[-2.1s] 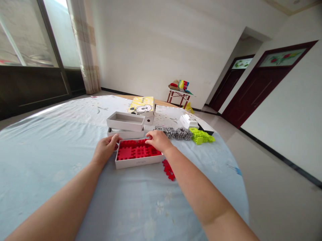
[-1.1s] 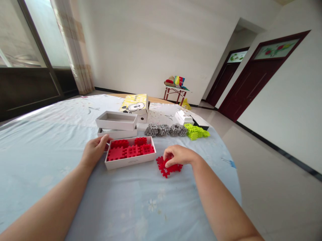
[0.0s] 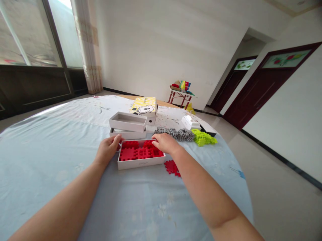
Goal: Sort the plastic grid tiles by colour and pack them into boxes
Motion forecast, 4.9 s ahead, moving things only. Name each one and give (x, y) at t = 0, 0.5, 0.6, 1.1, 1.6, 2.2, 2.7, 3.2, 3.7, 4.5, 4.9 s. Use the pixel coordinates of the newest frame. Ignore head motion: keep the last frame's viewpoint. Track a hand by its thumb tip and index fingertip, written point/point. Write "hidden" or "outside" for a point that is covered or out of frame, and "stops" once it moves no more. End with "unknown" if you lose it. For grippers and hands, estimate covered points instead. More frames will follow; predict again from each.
small stack of red grid tiles: hidden hidden hidden (182, 167) (183, 163) (183, 164) (181, 160) (183, 153) (185, 151) (161, 136) (155, 141)
right hand: (153, 143)/(151, 140) (146, 144)/(144, 142) (149, 142)/(147, 140) (180, 157)/(180, 152) (181, 169)/(179, 158) (186, 173)/(185, 163) (180, 166)/(179, 156) (182, 157)/(181, 150) (188, 147)/(185, 152) (162, 137)/(159, 131) (154, 145)/(152, 136)

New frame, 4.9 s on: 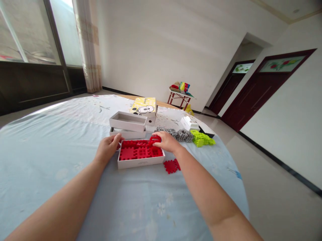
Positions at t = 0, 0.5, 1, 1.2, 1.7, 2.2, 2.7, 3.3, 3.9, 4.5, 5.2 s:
white box lid with printed label: (128, 121) (128, 121) (128, 121) (128, 121) (128, 121) (128, 121) (128, 121) (128, 121) (128, 121) (128, 121) (148, 108)
red grid tile: (178, 164) (178, 164) (178, 164) (178, 163) (173, 147) (156, 148) (158, 151) stops
red grid tile: (171, 167) (171, 167) (171, 167) (171, 167) (171, 167) (171, 167) (170, 165) (152, 147) (145, 153) stops
left hand: (122, 135)/(124, 141) (122, 136)/(124, 141) (122, 135)/(124, 140) (122, 135)/(123, 141) (123, 136)/(123, 141) (123, 136)/(124, 141) (123, 136)/(124, 141) (122, 136)/(124, 142) (125, 138)/(123, 145) (123, 128)/(123, 121) (150, 113)/(146, 112)
right hand: (154, 145)/(152, 136) (156, 144)/(154, 142) (172, 148)/(170, 145) (180, 170)/(174, 156) (172, 154)/(172, 142) (160, 150)/(160, 140) (174, 176)/(167, 162) (148, 157)/(148, 142) (153, 155)/(154, 143) (172, 144)/(171, 140) (170, 143)/(172, 130)

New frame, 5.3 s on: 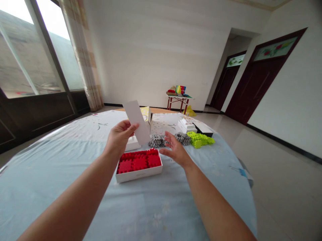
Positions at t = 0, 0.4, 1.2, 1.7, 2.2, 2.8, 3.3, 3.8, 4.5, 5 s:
white box for red tiles: (139, 166) (139, 166) (137, 171) (136, 172) (137, 172) (138, 172) (136, 172) (137, 171) (166, 122) (173, 127)
white box lid with printed label: (137, 123) (149, 136) (141, 154) (137, 157) (138, 159) (138, 159) (137, 159) (137, 157) (167, 113) (173, 120)
left hand: (139, 125)/(137, 124) (147, 138)/(147, 138) (114, 151)/(124, 153) (113, 151)/(126, 151) unknown
right hand: (161, 151)/(165, 132) (162, 154)/(164, 133) (160, 169)/(155, 143) (157, 174)/(150, 149) (159, 175)/(150, 151) (159, 178)/(150, 150) (158, 182)/(159, 144) (157, 182)/(158, 145) (174, 126)/(182, 110) (172, 128)/(185, 119)

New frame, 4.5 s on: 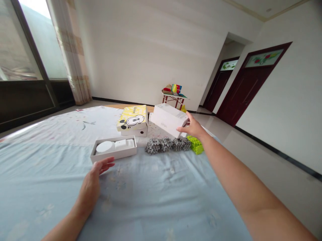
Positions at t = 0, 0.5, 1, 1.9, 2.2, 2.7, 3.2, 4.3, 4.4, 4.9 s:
white box for red tiles: (169, 125) (172, 129) (174, 129) (176, 132) stops
white box lid with printed label: (171, 115) (173, 122) (175, 123) (177, 125) stops
open white box with grey interior: (114, 149) (114, 149) (114, 149) (121, 164) (126, 178) (127, 174) (130, 173) (131, 175) (129, 167) (118, 167)
white moulded plastic insert: (115, 146) (115, 146) (115, 146) (122, 157) (126, 170) (125, 167) (129, 165) (128, 165) (128, 153) (129, 148)
left hand: (98, 162)/(112, 160) (100, 163)/(114, 162) (101, 164)/(115, 162) (104, 171)/(118, 163) (113, 171)/(110, 148) (109, 187)/(109, 154) (113, 183)/(113, 152) (115, 184)/(115, 152) (116, 176)/(113, 148) (118, 167)/(127, 151)
right hand: (177, 130)/(186, 112) (171, 130)/(185, 121) (171, 132)/(186, 123) (142, 160)/(139, 161) (143, 167)/(142, 161) (130, 174)/(128, 159) (135, 172)/(134, 158) (130, 176)/(131, 158) (129, 164)/(134, 151) (127, 155)/(125, 153)

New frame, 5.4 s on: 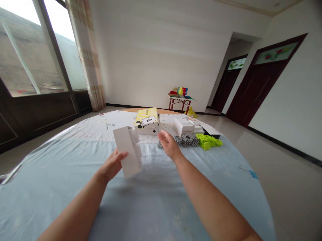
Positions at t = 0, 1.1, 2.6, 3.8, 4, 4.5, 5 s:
open white box with grey interior: (127, 151) (144, 164) (145, 162) (153, 167) (153, 166) (151, 164) (146, 174)
white moulded plastic insert: (136, 143) (150, 156) (152, 156) (160, 161) (161, 162) (177, 133) (143, 141)
left hand: (130, 153)/(137, 145) (137, 151)/(146, 143) (144, 161)/(142, 135) (149, 165)/(150, 141) (149, 164)/(150, 140) (142, 164)/(143, 143) (130, 181)/(137, 153)
right hand: (157, 134)/(158, 131) (151, 153)/(154, 138) (157, 168)/(158, 142) (164, 154)/(162, 140) (167, 153)/(165, 138) (189, 130)/(194, 117) (144, 139)/(148, 122)

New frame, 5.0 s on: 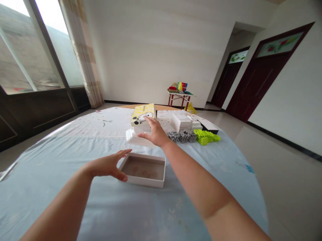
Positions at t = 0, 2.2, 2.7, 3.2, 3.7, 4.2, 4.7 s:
open white box with grey interior: (143, 170) (146, 162) stops
white moulded plastic insert: (141, 138) hidden (116, 135) stops
bunch of lime green grid tiles: (206, 137) (206, 137) (210, 134) (209, 136) (209, 149) (185, 154) (182, 157)
right hand: (139, 135)/(143, 118) (212, 129)/(212, 133) unknown

